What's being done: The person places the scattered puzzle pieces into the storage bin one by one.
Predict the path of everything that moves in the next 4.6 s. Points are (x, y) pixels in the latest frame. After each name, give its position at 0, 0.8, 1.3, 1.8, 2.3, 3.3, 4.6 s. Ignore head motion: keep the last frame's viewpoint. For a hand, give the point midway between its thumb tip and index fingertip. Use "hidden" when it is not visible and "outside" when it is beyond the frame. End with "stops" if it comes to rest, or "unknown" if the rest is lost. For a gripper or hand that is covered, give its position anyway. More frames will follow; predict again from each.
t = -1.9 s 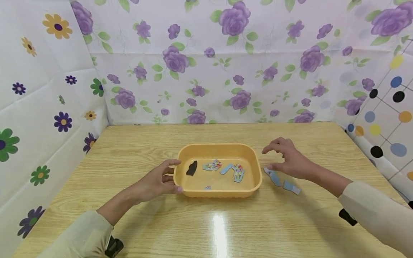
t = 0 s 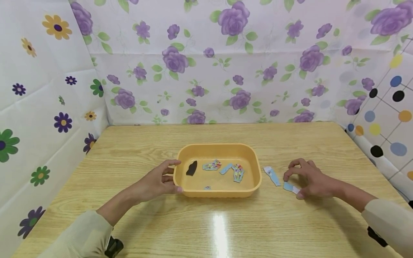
short light blue puzzle piece: (292, 188) (293, 184) (291, 177) (287, 169) (277, 161) (232, 168) (221, 186)
right hand: (286, 188) (286, 185) (285, 177) (281, 168) (271, 161) (229, 169) (226, 171)

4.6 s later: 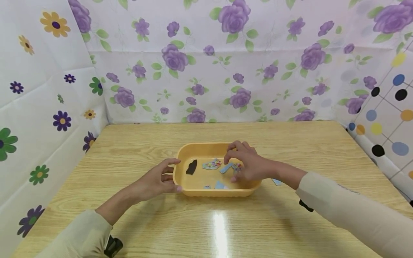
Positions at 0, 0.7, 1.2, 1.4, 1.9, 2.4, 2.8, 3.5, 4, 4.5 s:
long blue and white puzzle piece: (277, 182) (277, 182) (277, 182) (277, 182) (271, 175) (271, 174) (270, 174) (270, 167) (265, 160) hidden
right hand: (225, 171) (254, 156) (267, 164) (268, 168) (268, 173) (266, 174) (266, 175) (266, 166) (260, 160) unknown

